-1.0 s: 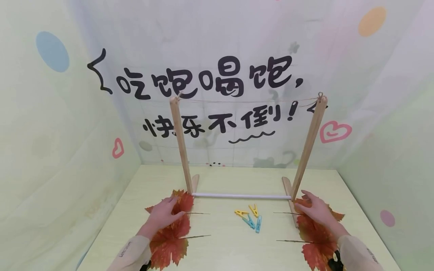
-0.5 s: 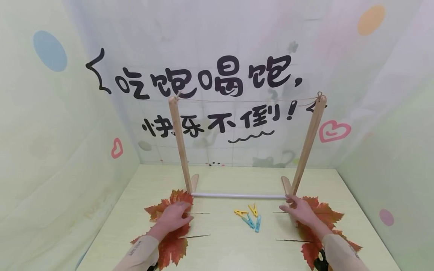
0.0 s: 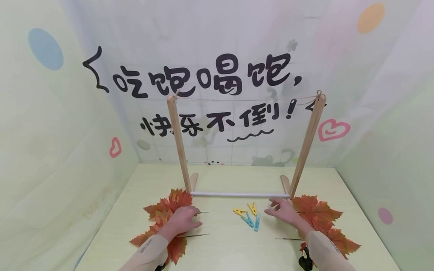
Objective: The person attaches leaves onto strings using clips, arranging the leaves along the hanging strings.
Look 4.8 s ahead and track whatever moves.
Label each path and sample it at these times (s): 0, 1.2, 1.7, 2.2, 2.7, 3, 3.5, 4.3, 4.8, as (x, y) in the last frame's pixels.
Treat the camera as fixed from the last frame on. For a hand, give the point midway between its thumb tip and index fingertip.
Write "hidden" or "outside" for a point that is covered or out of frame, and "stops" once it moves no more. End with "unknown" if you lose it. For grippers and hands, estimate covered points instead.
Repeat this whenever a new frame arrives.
red-orange maple leaf: (168, 244) (168, 244) (164, 236) (163, 236) (164, 235) (165, 235) (170, 238) (178, 239) (181, 236)
left hand: (194, 218) (195, 232) (194, 233) (194, 231) (194, 229) (194, 228) (194, 225) (195, 214) (196, 208)
right hand: (259, 205) (253, 215) (253, 216) (250, 215) (252, 215) (252, 215) (253, 215) (252, 211) (252, 211)

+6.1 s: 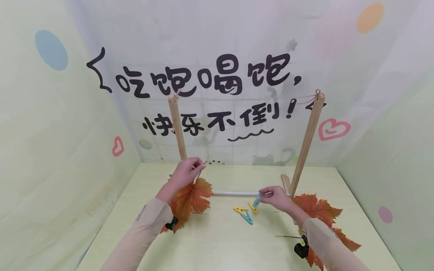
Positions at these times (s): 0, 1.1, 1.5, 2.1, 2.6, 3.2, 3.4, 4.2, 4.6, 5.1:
red-orange maple leaf: (191, 198) (201, 147) (202, 141) (202, 138) (201, 137) (202, 138) (202, 138) (203, 138) stops
blue clothespin: (258, 200) (258, 199) (258, 198) (255, 195) (253, 187) (244, 163) (242, 154) (225, 122) (217, 107) (213, 96)
left hand: (197, 166) (191, 115) (188, 108) (187, 105) (188, 104) (188, 104) (188, 104) (189, 104) stops
right hand: (251, 195) (252, 194) (252, 193) (250, 191) (248, 183) (240, 160) (239, 152) (224, 119) (216, 105) (211, 95)

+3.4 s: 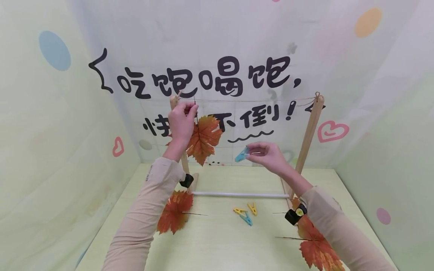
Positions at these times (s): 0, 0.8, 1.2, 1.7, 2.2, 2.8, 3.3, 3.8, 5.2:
blue clothespin: (242, 155) (226, 123) (218, 108) (214, 98) (210, 97) (205, 95) (203, 95) (202, 95) (202, 100)
right hand: (240, 153) (225, 120) (217, 106) (213, 96) (210, 94) (204, 92) (202, 91) (201, 91) (224, 111)

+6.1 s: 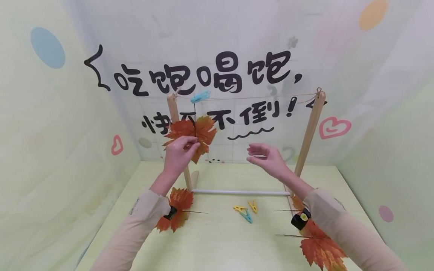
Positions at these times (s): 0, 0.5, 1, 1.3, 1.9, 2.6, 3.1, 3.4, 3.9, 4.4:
red-orange maple leaf: (176, 211) (176, 211) (176, 211) (176, 211) (176, 211) (168, 207) (168, 209) stops
left hand: (192, 142) (188, 166) (187, 189) (187, 198) (189, 209) (189, 212) (190, 207) stops
right hand: (241, 152) (248, 171) (252, 189) (250, 196) (248, 199) (247, 200) (246, 202) stops

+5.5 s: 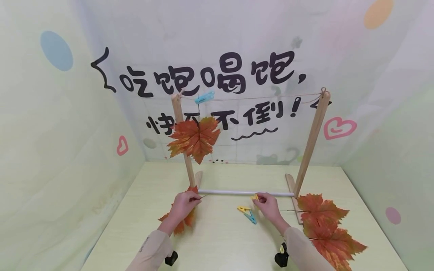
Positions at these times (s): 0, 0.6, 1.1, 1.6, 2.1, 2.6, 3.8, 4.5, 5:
red-orange maple leaf: (183, 216) (194, 209) (208, 198) (216, 184) (221, 170) (225, 155) (225, 142) stops
yellow clothespin: (256, 199) (258, 196) (260, 191) (261, 186) (261, 185) (261, 182) (264, 170) (258, 130) (251, 113)
left hand: (195, 199) (200, 189) (209, 177) (213, 167) (217, 153) (219, 134) (217, 115) stops
right hand: (247, 197) (250, 194) (252, 188) (252, 183) (253, 181) (253, 179) (258, 166) (253, 129) (247, 112)

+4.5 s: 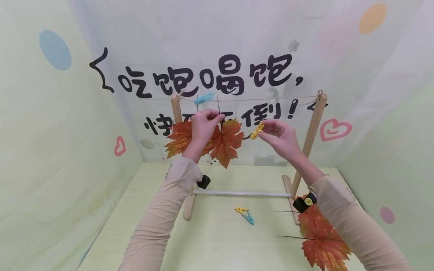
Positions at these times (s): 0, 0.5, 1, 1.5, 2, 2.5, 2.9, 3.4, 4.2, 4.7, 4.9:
yellow clothespin: (257, 131) (250, 115) (244, 104) (235, 98) (229, 97) (227, 98) stops
right hand: (252, 130) (246, 113) (240, 105) (233, 97) (227, 96) (224, 95) (222, 95) (221, 95) (226, 96) (237, 103) (243, 110)

